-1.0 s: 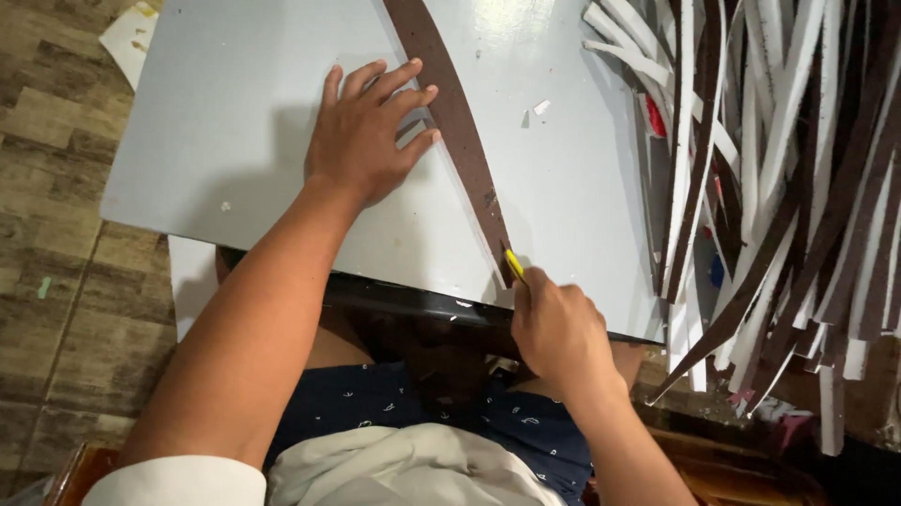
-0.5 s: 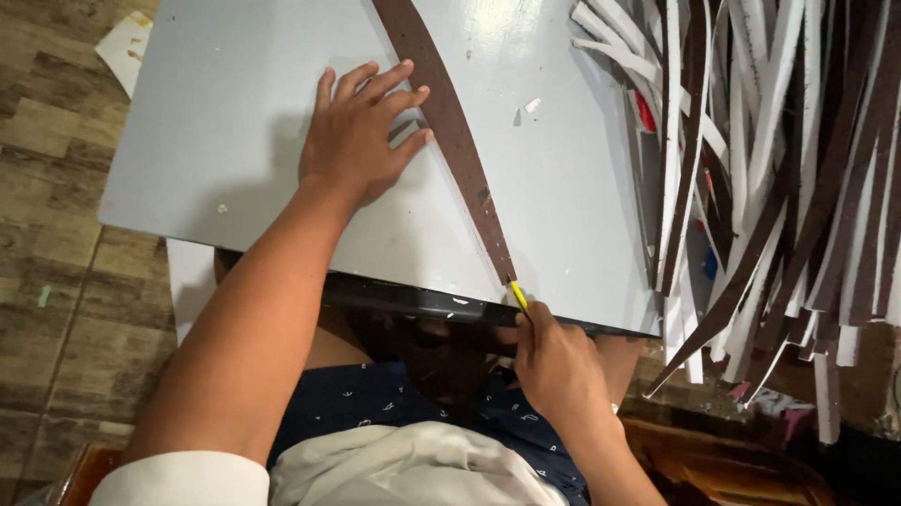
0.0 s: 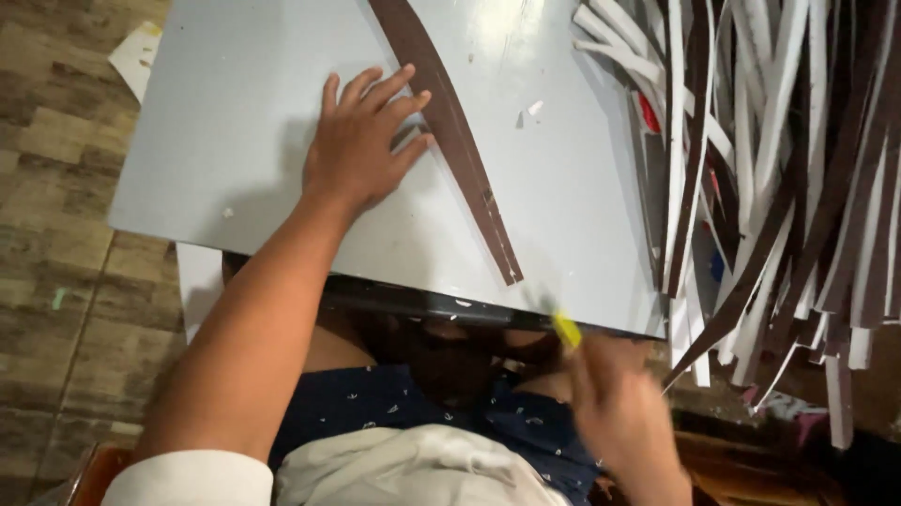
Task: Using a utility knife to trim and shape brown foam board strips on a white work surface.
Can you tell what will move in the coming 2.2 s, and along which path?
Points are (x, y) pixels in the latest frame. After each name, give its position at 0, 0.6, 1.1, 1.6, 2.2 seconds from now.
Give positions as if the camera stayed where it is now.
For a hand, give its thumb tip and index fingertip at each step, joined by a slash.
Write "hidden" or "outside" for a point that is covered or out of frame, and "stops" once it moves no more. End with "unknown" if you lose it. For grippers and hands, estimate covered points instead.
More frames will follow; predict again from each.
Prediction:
yellow utility knife: (565, 327) (496, 67) (499, 116) (498, 62) outside
thin brown foam offcut strip: hidden (450, 102) (465, 102) (465, 101) (494, 7)
left hand: (428, 139)/(423, 102) (435, 149)/(429, 89) (438, 157)/(442, 92) (442, 163)/(440, 100) (426, 152)/(426, 87)
right hand: (570, 349)/(575, 348) (448, 101)/(477, 94) (472, 114)/(496, 113) (456, 63)/(481, 67) (497, 11)/(523, 11)

